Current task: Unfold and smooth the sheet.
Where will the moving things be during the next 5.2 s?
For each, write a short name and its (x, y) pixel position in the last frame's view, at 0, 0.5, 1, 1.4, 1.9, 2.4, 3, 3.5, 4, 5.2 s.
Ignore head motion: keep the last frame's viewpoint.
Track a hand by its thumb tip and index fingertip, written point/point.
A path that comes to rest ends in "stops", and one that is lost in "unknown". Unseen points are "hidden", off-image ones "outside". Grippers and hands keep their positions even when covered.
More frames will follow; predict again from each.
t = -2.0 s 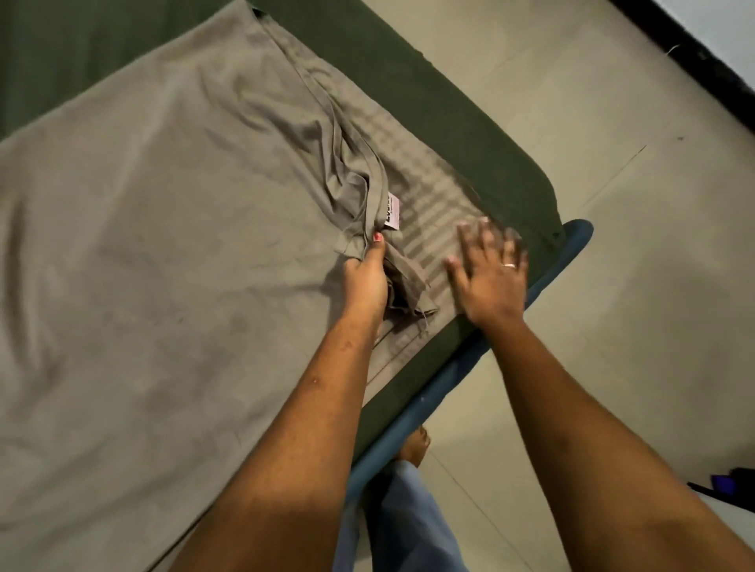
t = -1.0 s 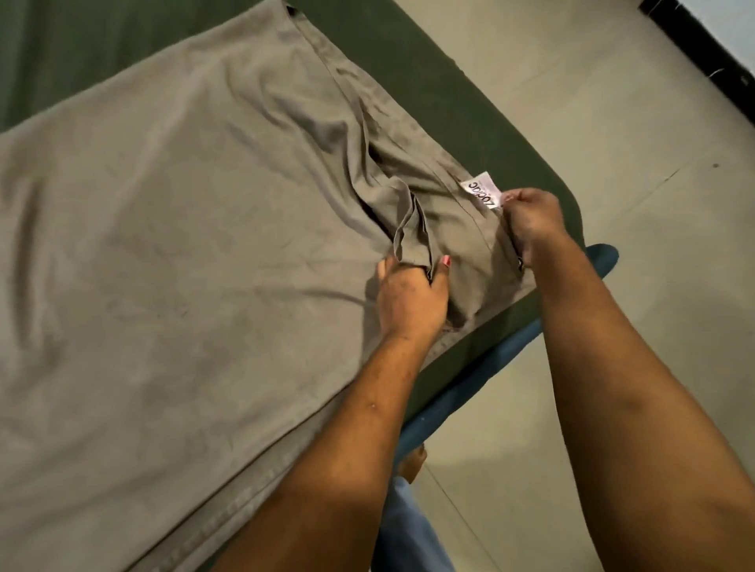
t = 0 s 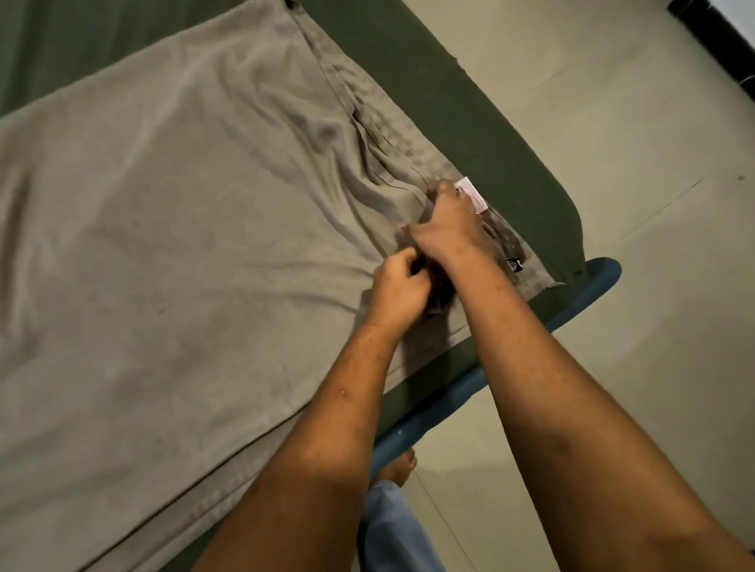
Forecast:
taupe folded sheet: (201, 259) (185, 267) (207, 249) (190, 255) (144, 264) (146, 245) (147, 216) (154, 209) (120, 223) (149, 269)
left hand: (429, 269)/(440, 262) (411, 250)/(400, 212) (431, 328)/(420, 258) (437, 318)/(436, 269) (339, 205)/(321, 173) (299, 132)/(271, 97) (311, 125)/(243, 73) (309, 105)/(249, 56) (186, 91)/(156, 47) (199, 154)/(163, 134)
right hand: (401, 220)/(429, 192) (438, 215)/(441, 206) (469, 209)/(470, 203) (472, 218)/(485, 221) (347, 144)/(381, 132) (274, 58)/(301, 52) outside (267, 23)/(293, 18) (262, 12)/outside (297, 54)/(309, 17)

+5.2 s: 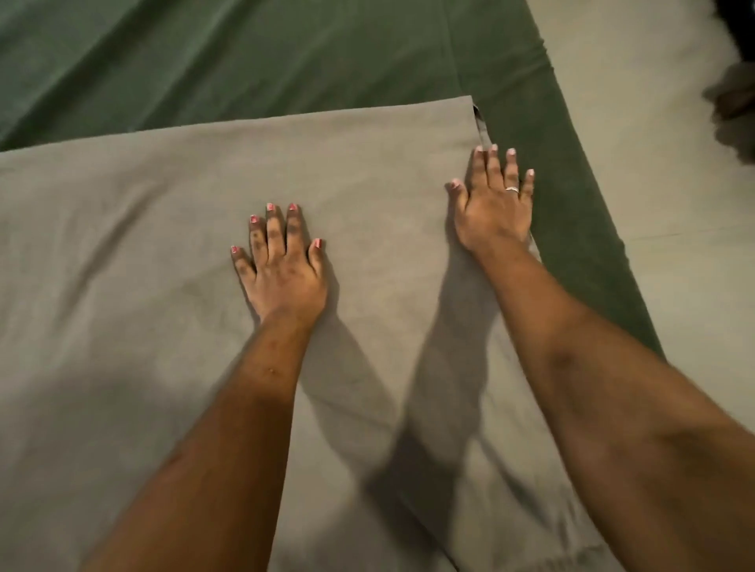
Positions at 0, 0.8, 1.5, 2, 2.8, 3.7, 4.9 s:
taupe folded sheet: (212, 342) (220, 365) (175, 407) (214, 422) (235, 401) outside outside
left hand: (314, 240)/(288, 205) (388, 431)/(382, 378) outside/(309, 541) outside/(338, 556) outside/(486, 525) outside outside
right hand: (457, 177)/(483, 144) (414, 415)/(428, 364) (502, 503)/(536, 460) (448, 488)/(470, 437) (613, 490)/(617, 477) outside (69, 198)/(91, 158)

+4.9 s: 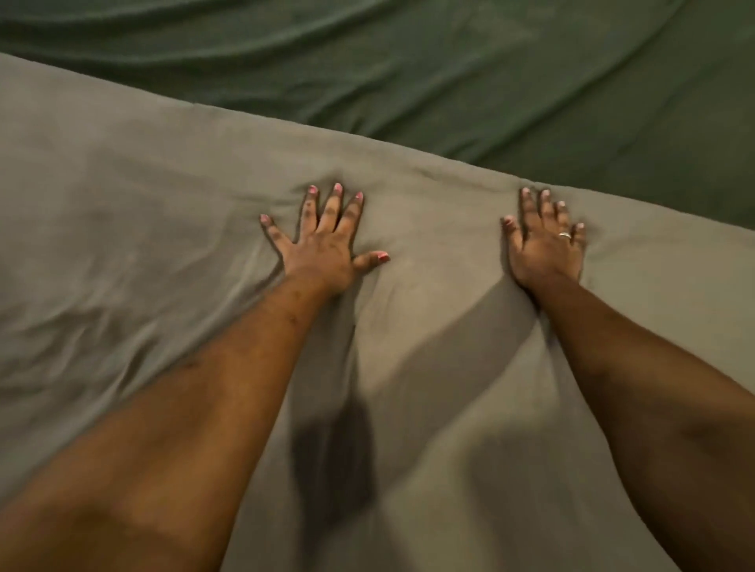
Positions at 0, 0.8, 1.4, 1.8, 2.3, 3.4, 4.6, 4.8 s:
taupe folded sheet: (366, 354) (520, 374) (583, 384) (613, 389) (610, 390) (213, 329) (87, 326) (11, 333)
left hand: (387, 248)/(358, 191) (557, 245)/(540, 209) (672, 274)/(655, 232) (682, 267)/(663, 228) (730, 300)/(677, 235) (60, 377)/(78, 335) outside outside
right hand: (511, 221)/(531, 194) (599, 228)/(616, 202) (731, 260)/(746, 236) outside outside (102, 409)/(112, 351) outside outside

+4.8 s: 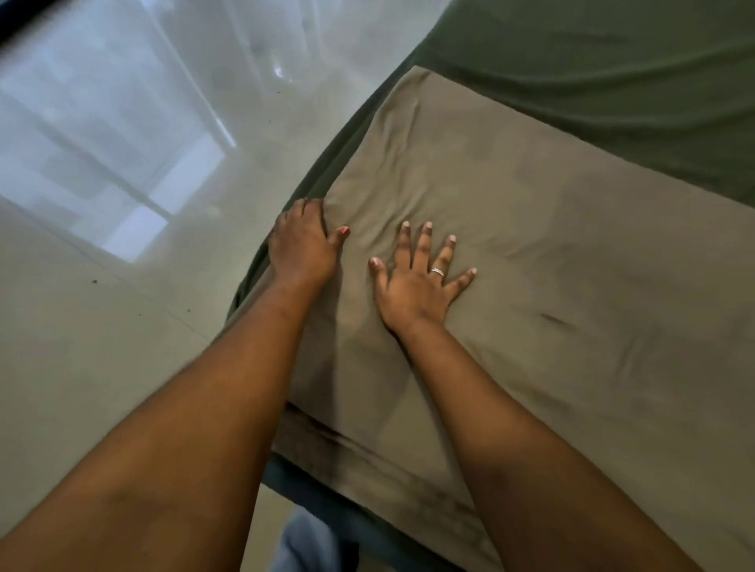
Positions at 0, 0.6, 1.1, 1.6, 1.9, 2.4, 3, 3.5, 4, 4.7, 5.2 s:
taupe folded sheet: (543, 330) (538, 317) (562, 351) (546, 345) (644, 417) (683, 410) (639, 392) (673, 410) outside outside outside
left hand: (347, 221)/(316, 195) (312, 191)/(321, 218) (258, 201)/(264, 215) (518, 400)/(519, 347) (595, 543)/(587, 466) (658, 533)/(645, 511) (612, 393)/(622, 342) (670, 423)/(678, 373) outside outside outside
right hand: (377, 256)/(409, 222) (322, 184)/(339, 216) (272, 184)/(264, 208) (579, 346)/(608, 327) (649, 506)/(686, 485) (660, 459)/(680, 425) (631, 349)/(651, 321) outside outside outside outside

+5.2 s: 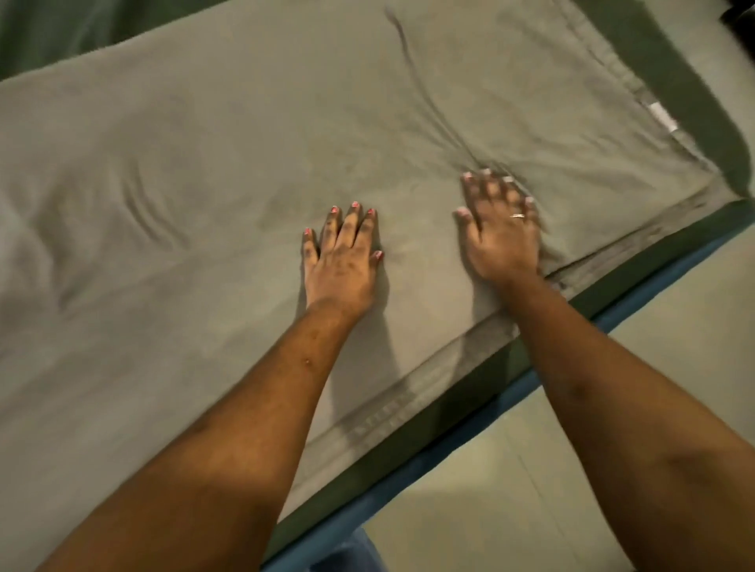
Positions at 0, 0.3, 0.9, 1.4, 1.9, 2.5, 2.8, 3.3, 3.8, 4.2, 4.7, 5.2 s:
taupe folded sheet: (283, 224) (308, 215) (354, 175) (421, 143) (424, 138) (424, 135) (427, 134) (422, 133) (427, 123) (405, 133) (367, 165) (372, 150)
left hand: (374, 244)/(366, 203) (422, 238)/(407, 189) (473, 212)/(445, 170) (477, 204)/(444, 176) (476, 202)/(445, 172) (472, 204)/(443, 174) (471, 204)/(442, 175) (475, 204)/(442, 176) (476, 205)/(442, 177) (494, 196)/(454, 167) (505, 111)/(478, 74) (474, 75)/(432, 30)
right hand: (459, 210)/(468, 175) (470, 186)/(482, 152) (496, 179)/(507, 146) (633, 133)/(650, 121) (697, 128)/(695, 119) (629, 123)/(640, 117) (643, 123)/(651, 111) (636, 123)/(636, 117) (673, 91)/(665, 92) (660, 107)/(662, 112) (581, 21)/(580, 23) outside

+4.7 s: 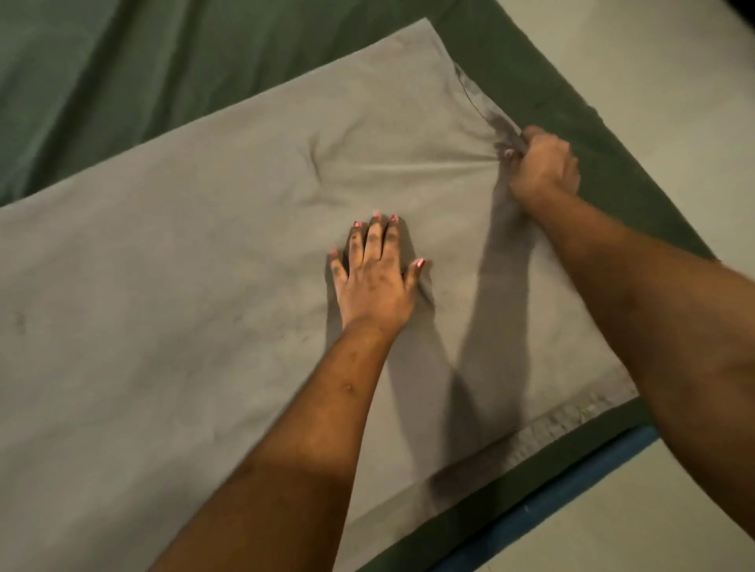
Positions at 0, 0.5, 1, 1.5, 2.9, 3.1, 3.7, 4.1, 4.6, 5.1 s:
taupe folded sheet: (271, 307) (288, 281) (312, 275) (307, 264) (359, 290) (395, 296) (391, 340) (422, 329) (457, 316) (443, 312)
dark green bed cover: (177, 65) (177, 65) (177, 65) (177, 65) (177, 65) (177, 65) outside outside outside outside
left hand: (417, 256)/(390, 213) (394, 207)/(351, 160) (402, 193)/(353, 119) (403, 201)/(355, 116) (623, 411)/(551, 337) (688, 387)/(603, 311) (716, 316)/(679, 283) unknown
right hand: (516, 147)/(521, 145) (465, 92)/(476, 100) (460, 59)/(477, 66) (464, 34)/(466, 19) (671, 286)/(669, 256) (668, 276)/(669, 262) (695, 282)/(704, 249) (730, 296)/(735, 260) (712, 268)/(715, 276) (721, 257)/(710, 275)

